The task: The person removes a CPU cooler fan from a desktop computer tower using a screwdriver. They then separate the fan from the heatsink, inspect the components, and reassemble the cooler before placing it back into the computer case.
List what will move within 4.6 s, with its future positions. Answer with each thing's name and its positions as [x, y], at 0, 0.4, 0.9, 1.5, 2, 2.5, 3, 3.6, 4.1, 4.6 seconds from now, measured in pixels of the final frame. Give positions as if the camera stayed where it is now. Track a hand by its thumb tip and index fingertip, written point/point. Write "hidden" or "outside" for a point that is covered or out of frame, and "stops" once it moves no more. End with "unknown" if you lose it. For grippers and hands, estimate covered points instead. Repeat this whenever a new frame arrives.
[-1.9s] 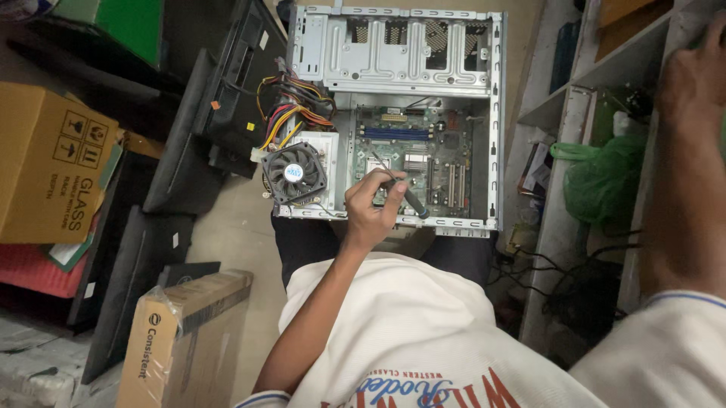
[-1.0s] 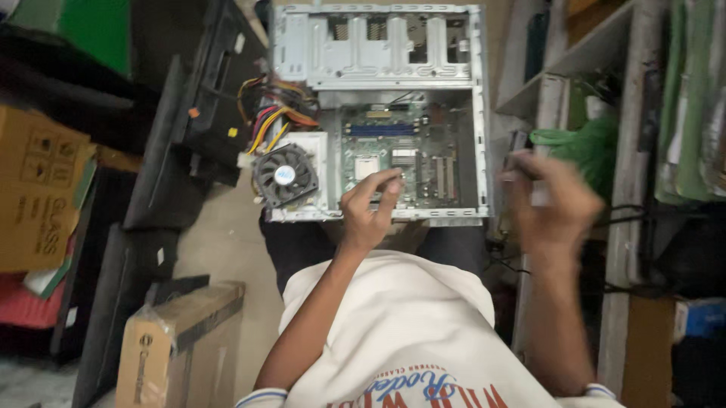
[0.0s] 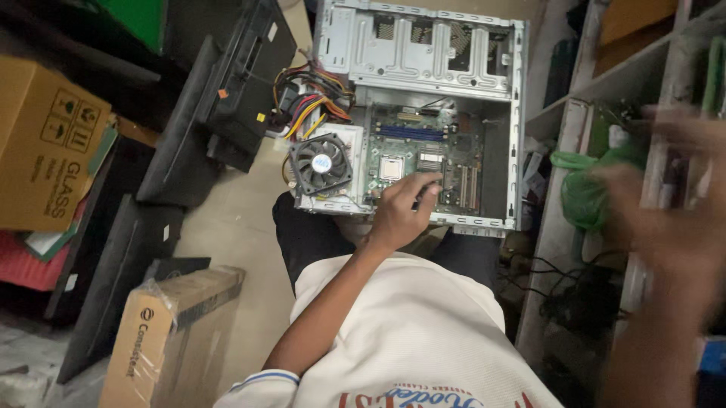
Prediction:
black cooler fan: [321, 163] [311, 173] [317, 165] [455, 154] [426, 175] [434, 179] [469, 177] [500, 181] [514, 198] [517, 204]
finned aluminium heatsink: [321, 171] [342, 169] [374, 166] [422, 162] [405, 175] [410, 163] [417, 182] [413, 180] [420, 266] [420, 241]
left hand: [436, 189]/[438, 177] [442, 216]/[448, 186] [446, 211]/[449, 200] [411, 165]/[430, 159] [391, 156]/[424, 142] [406, 169]/[420, 132] [399, 173]/[425, 136] [395, 176]/[401, 151] [388, 255]/[390, 222] [388, 235]/[385, 208]

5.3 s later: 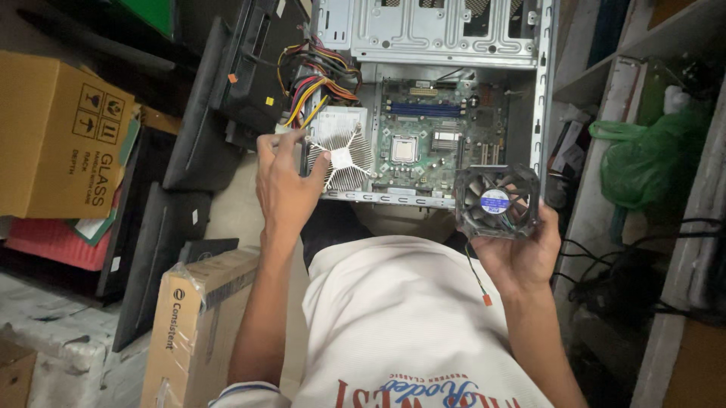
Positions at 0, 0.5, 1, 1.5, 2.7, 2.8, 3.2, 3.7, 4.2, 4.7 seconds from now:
black cooler fan: [496, 202] [415, 242] [397, 238] [393, 241] [389, 236] [391, 239] [394, 242] [404, 240] [428, 229] [443, 165]
finned aluminium heatsink: [341, 159] [333, 158] [333, 158] [333, 158] [333, 158] [333, 158] [333, 158] [333, 158] [327, 162] [314, 168]
left hand: [325, 156]/[299, 131] [412, 290]/[411, 194] [397, 284]/[386, 194] [397, 286]/[384, 200] [398, 284]/[382, 200] [398, 284]/[383, 201] [397, 287]/[388, 202] [387, 273]/[380, 196] [350, 203]/[299, 129] [341, 205]/[278, 140]
right hand: [540, 201]/[504, 184] [409, 284]/[439, 225] [455, 302]/[457, 267] [454, 286]/[453, 285] [443, 281]/[454, 282] [447, 276]/[457, 281] [398, 278]/[415, 241] [411, 275]/[435, 229] [431, 257]/[465, 214] [442, 195]/[488, 150]

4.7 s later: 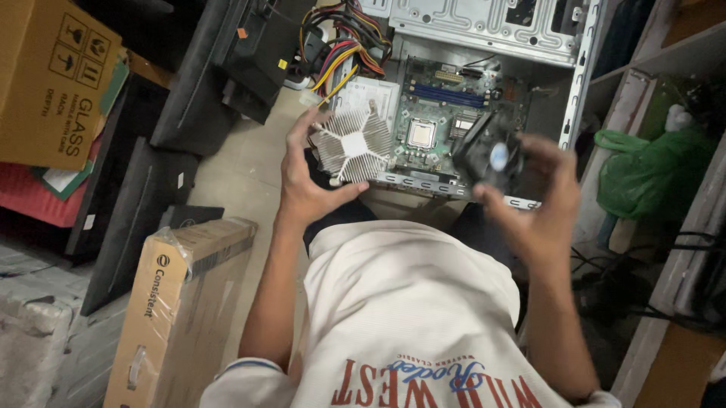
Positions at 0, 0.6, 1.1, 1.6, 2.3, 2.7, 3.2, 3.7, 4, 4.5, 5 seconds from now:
black cooler fan: [491, 155] [493, 9] [504, 8] stops
finned aluminium heatsink: [354, 144] [354, 207] [405, 195] [408, 191] [470, 316] [397, 175] [397, 171] [417, 185] [418, 204] [427, 193] [440, 238]
left hand: [367, 187]/[313, 113] [373, 243]/[312, 182] [408, 230]/[374, 185] [410, 221]/[382, 182] [450, 388]/[414, 274] [337, 192]/[398, 160] [337, 176]/[404, 164] [354, 197]/[411, 174] [361, 219]/[417, 184] [374, 216]/[409, 169] [444, 295]/[392, 203]
right hand: [473, 188]/[525, 148] [479, 32]/outside [442, 211]/[458, 219] [457, 207]/[502, 163] [538, 225]/[549, 221] [532, 223]/[540, 218] [438, 242]/[461, 210] [401, 257]/[438, 188] [416, 281]/[452, 194] [451, 248]/[490, 177] [468, 285]/[509, 166]

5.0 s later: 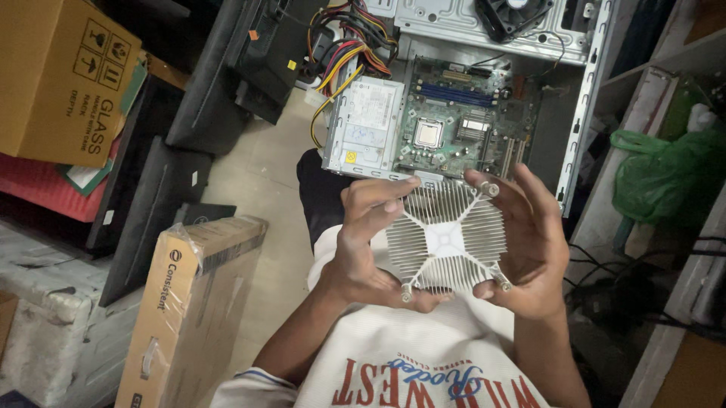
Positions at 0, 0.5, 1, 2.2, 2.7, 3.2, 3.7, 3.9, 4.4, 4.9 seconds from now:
black cooler fan: [513, 8] [513, 8] [513, 8] [442, 166] [425, 239] [438, 232] [431, 245] [427, 252] [421, 254] [417, 241]
finned aluminium heatsink: [445, 239] [451, 244] [436, 231] [410, 226] [396, 239] [404, 235] [406, 222] [405, 222] [408, 239] [407, 239]
left hand: [449, 296]/[397, 203] [456, 299]/[409, 224] [437, 291]/[387, 193] [407, 276]/[377, 180] [418, 290]/[388, 189] [432, 283]/[382, 210] [440, 278]/[380, 231] [434, 284]/[377, 229] [434, 301]/[382, 236] [436, 287]/[400, 223]
right hand: [472, 286]/[516, 167] [478, 281]/[510, 170] [489, 274]/[492, 170] [469, 210]/[479, 144] [452, 281]/[459, 215] [453, 278]/[488, 215] [431, 288]/[482, 238] [437, 298]/[482, 244] [433, 300]/[480, 246] [437, 313]/[482, 230]

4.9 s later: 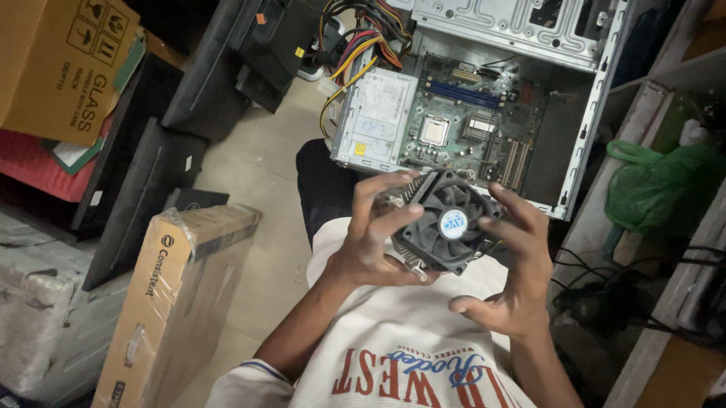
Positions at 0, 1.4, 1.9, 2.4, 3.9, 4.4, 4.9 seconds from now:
open desktop computer case: [472, 78] [472, 78] [472, 78] [472, 78] [469, 77] [464, 62] [455, 40]
left hand: [445, 275]/[417, 208] [442, 166]/[439, 133] [438, 160]/[440, 131] [446, 165]/[444, 143] [436, 195]/[428, 167] [459, 175]/[446, 153] [497, 133]/[479, 116]

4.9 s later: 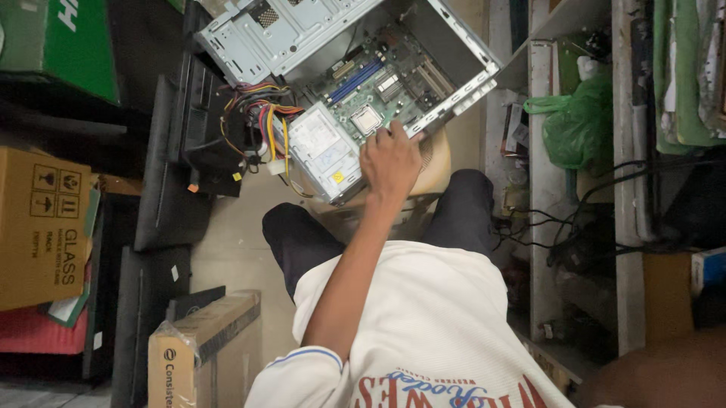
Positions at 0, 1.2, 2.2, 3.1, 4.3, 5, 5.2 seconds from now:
open desktop computer case: [346, 70] [354, 66] [355, 65] [350, 65] [347, 55] stops
left hand: [417, 135]/[395, 128] [344, 110]/[322, 91] [345, 106]/[320, 107] [342, 109]/[318, 109] [399, 182]/[405, 183] stops

